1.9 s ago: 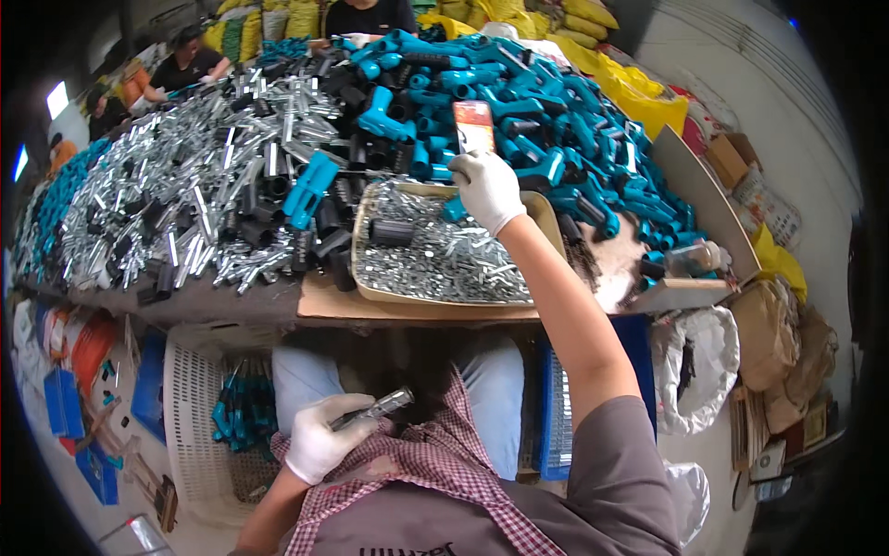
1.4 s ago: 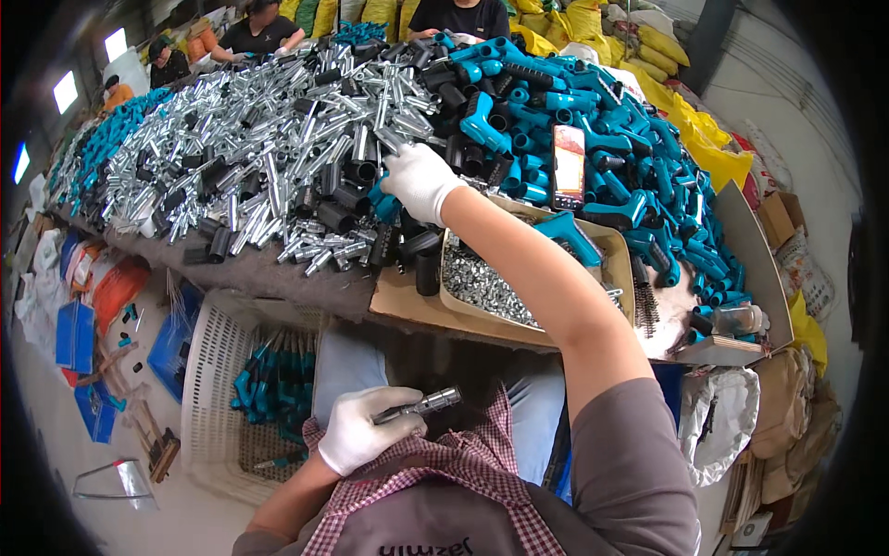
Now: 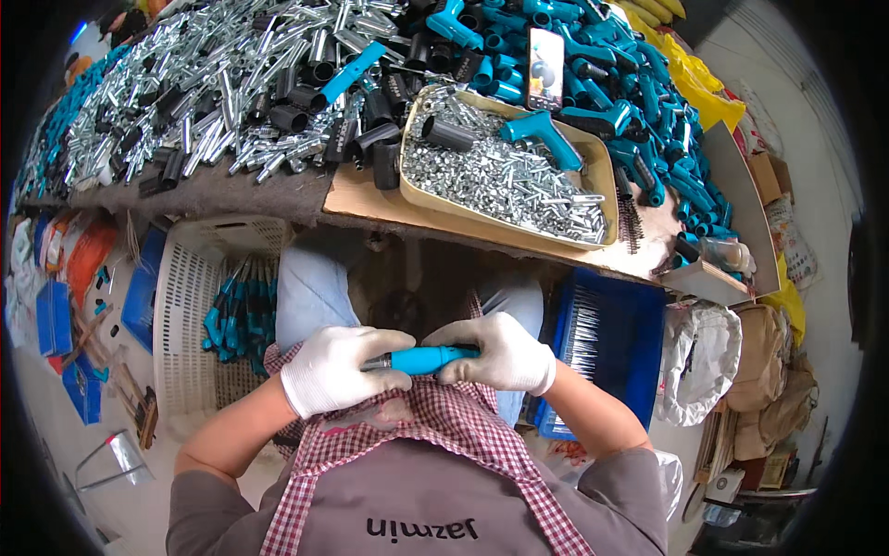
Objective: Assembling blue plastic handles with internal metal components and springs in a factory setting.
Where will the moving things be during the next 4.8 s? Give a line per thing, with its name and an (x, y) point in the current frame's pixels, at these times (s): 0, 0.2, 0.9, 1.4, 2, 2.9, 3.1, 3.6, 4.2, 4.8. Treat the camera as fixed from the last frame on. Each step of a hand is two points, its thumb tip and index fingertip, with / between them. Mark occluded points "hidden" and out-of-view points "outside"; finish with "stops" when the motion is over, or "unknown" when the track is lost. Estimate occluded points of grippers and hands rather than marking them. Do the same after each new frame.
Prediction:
steel barrel tube: (381, 363) (387, 366) (443, 328) (428, 326) hidden hidden hidden (413, 330) hidden hidden
teal slotted plastic sleeve: (431, 360) (436, 363) (438, 332) (420, 329) (388, 333) (407, 353) (412, 328) (414, 332) (399, 331) (401, 334)
left hand: (405, 385)/(405, 341) (415, 388)/(418, 343) (426, 364)/(429, 313) (406, 357)/(410, 312) (396, 353)/(394, 316) (399, 375)/(410, 334) (400, 346)/(415, 307) (400, 359)/(399, 315) (394, 353)/(405, 276) (404, 352)/(404, 293)
right hand: (443, 383)/(429, 346) (448, 375)/(435, 343) (503, 177)/(517, 175) (507, 181)/(520, 176) (424, 334)/(422, 322) (414, 370)/(420, 356) (412, 298)/(431, 270) (468, 180)/(477, 173) (401, 312)/(401, 307) (420, 345)/(410, 311)

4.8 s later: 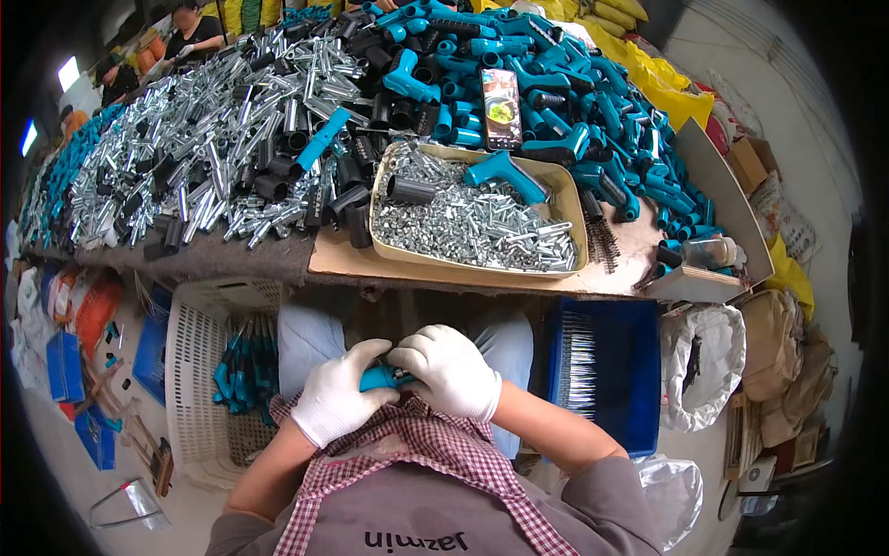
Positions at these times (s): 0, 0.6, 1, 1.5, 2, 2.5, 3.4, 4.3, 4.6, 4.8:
steel barrel tube: hidden (388, 355) hidden hidden hidden (311, 391) (346, 405) hidden hidden hidden
teal slotted plastic sleeve: (386, 377) (387, 355) (376, 335) (382, 322) (386, 335) (299, 316) (369, 331) (427, 366) stops
black plastic grip sleeve: hidden hidden hidden hidden (348, 204) (338, 198) (428, 295) (428, 368) stops
left hand: (393, 393)/(387, 339) (380, 385)/(370, 349) (359, 359)/(370, 335) (372, 360)/(367, 328) (373, 366)/(381, 339) (274, 335)/(303, 317) (348, 352)/(367, 328) (430, 397)/(424, 350) stops
right hand: (408, 386)/(394, 355) (445, 232)/(453, 228) (425, 307)/(433, 300) (381, 350)/(400, 342) (375, 346)/(391, 323) (326, 196)/(328, 175) (422, 320)/(434, 255) (580, 254)/(580, 250) (600, 243)/(611, 246) (607, 238)/(617, 244)

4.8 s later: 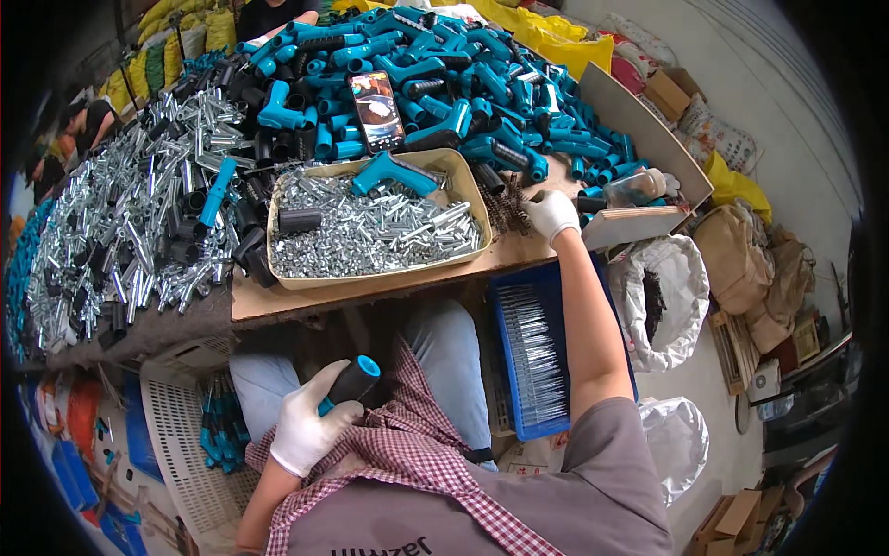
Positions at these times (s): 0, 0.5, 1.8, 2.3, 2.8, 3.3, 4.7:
teal pistol-grip handle: (392, 171) (392, 171) (388, 219) (371, 308) (362, 334) (353, 357) (327, 359)
teal slotted plastic sleeve: (353, 379) (337, 363) (299, 373) (299, 387) (288, 462) (276, 420) (261, 415)
black plastic grip sleeve: (351, 382) (332, 366) (290, 377) (291, 392) (309, 440) (285, 406) (266, 401)
dark coil spring: (524, 208) (488, 214) (320, 335) (322, 362) hidden hidden hidden
left hand: (364, 408)/(345, 364) (346, 390)/(327, 350) (315, 406)/(292, 357) (309, 417)/(281, 371) (291, 451)/(335, 431) (314, 428)/(294, 397) (278, 409)/(265, 399)
right hand: (521, 204)/(534, 207) (479, 210)/(481, 200) (400, 244)/(402, 194) (392, 338)/(376, 275) (371, 409)/(332, 417) (377, 310)/(334, 306) (347, 343)/(331, 347)

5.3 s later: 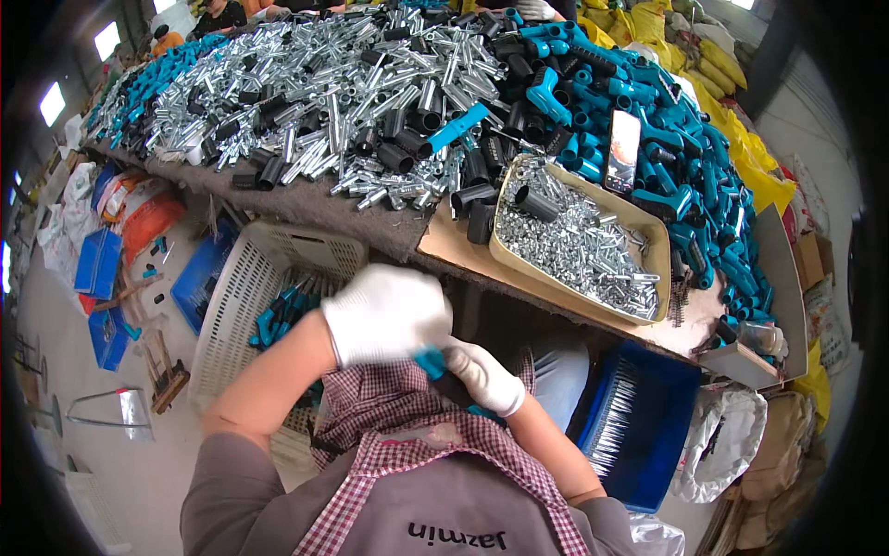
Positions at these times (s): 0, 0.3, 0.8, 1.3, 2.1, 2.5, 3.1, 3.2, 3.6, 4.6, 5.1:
teal pistol-grip handle: (482, 410) (486, 406) (549, 387) (563, 397) (569, 400) (579, 401) (583, 396) (584, 395) (520, 390) (439, 380) (446, 367)
steel barrel tube: hidden (465, 312) (448, 332) (450, 367) (465, 382) (465, 370) (465, 369) (459, 369) (524, 336) hidden hidden
teal slotted plastic sleeve: (432, 364) (472, 347) (472, 354) (479, 379) (490, 388) (491, 383) (490, 384) (487, 383) (510, 375) hidden hidden
black plastic grip sleeve: (454, 388) (477, 387) hidden hidden hidden hidden hidden hidden (505, 397) hidden hidden
short steel nozzle: hidden (371, 201) (420, 311) (419, 354) (439, 370) (434, 355) (436, 356) (419, 349) (532, 300) hidden hidden
left hand: (421, 337)/(422, 319) (374, 212)/(369, 193) (408, 300)/(411, 299) (421, 356)/(422, 344) (429, 379)/(443, 361) (428, 372)/(434, 345) (431, 367)/(442, 347) (430, 371)/(438, 349) (458, 401)/(458, 331) (441, 378)/(442, 349) (449, 373)/(446, 345)
right hand: (459, 354)/(426, 345) (457, 358)/(450, 339) (449, 362)/(458, 316) (455, 386)/(456, 362) (466, 400)/(460, 374) (465, 391)/(465, 364) (466, 390)/(471, 363) (465, 391)/(470, 364) (525, 370)/(503, 351) (426, 369)/(424, 369) (438, 350)/(429, 351)

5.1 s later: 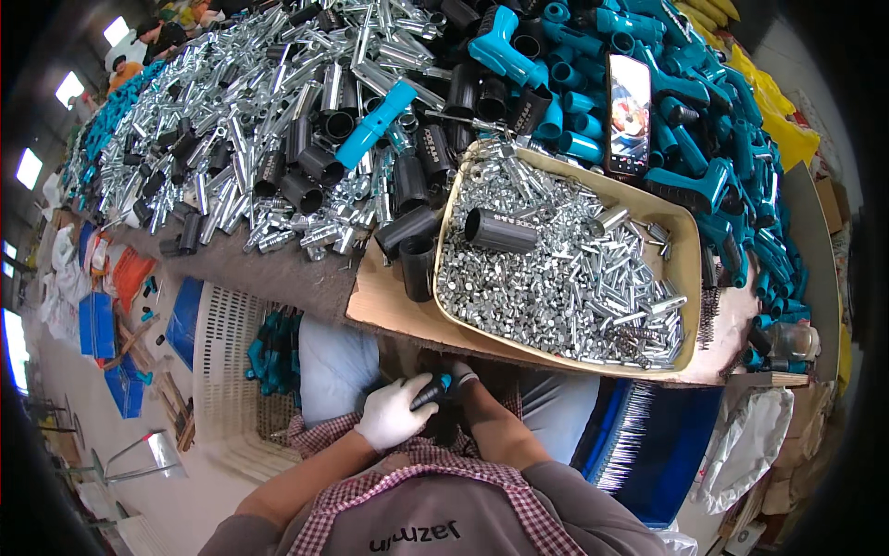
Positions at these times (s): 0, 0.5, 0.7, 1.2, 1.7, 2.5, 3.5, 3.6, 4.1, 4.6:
teal pistol-grip handle: (440, 385) (462, 375) (463, 374) (467, 373) (472, 371) (313, 415) hidden hidden hidden hidden
left hand: (434, 410)/(428, 378) (461, 396)/(450, 375) (449, 396)/(440, 382) (455, 390)/(450, 379) (448, 393)/(444, 371) (297, 388)/(293, 384) (373, 401)/(366, 388) (363, 410)/(353, 390) (308, 364)/(304, 357) (258, 287)/(253, 273)
right hand: (434, 357)/(425, 358) (449, 351)/(453, 348) (453, 341)/(448, 334) (454, 345)/(454, 340) (478, 341)/(472, 325) (464, 393)/(463, 380) (569, 435)/(587, 424) (539, 441)/(557, 428) (559, 463)/(565, 464) (507, 446)/(511, 438)

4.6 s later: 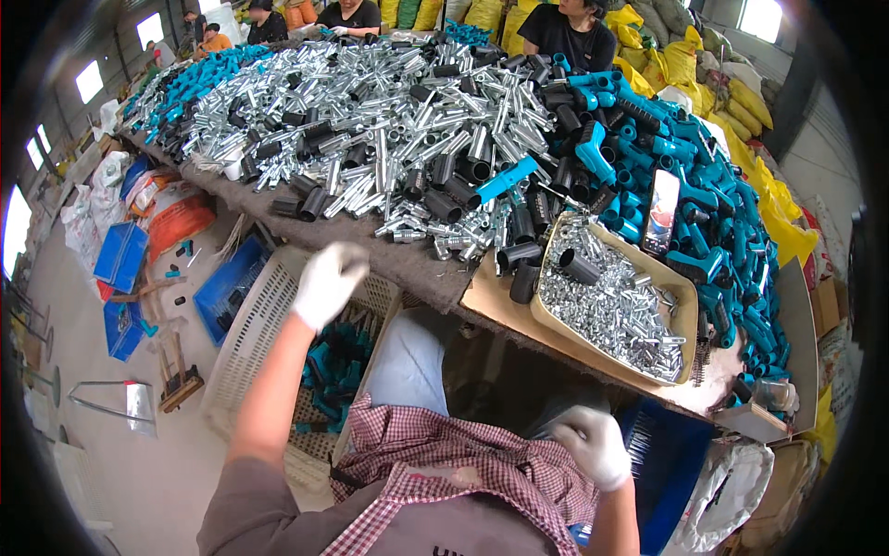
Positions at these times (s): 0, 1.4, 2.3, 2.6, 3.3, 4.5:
steel barrel tube: hidden (493, 348) (454, 415) (482, 427) (451, 368) (489, 425)
steel inner cylinder: hidden hidden (489, 422) (507, 436) (497, 394) (514, 426)
left hand: (364, 272)/(359, 260) (473, 373)/(471, 355) (461, 425)/(474, 391) (500, 465)/(511, 415) (452, 373)/(434, 321) (484, 438)/(490, 418)
right hand: (553, 433)/(554, 431) (475, 399)/(467, 374) (505, 434)/(488, 415) (530, 429)/(483, 430) (570, 289)/(577, 289) (596, 444)/(602, 431)

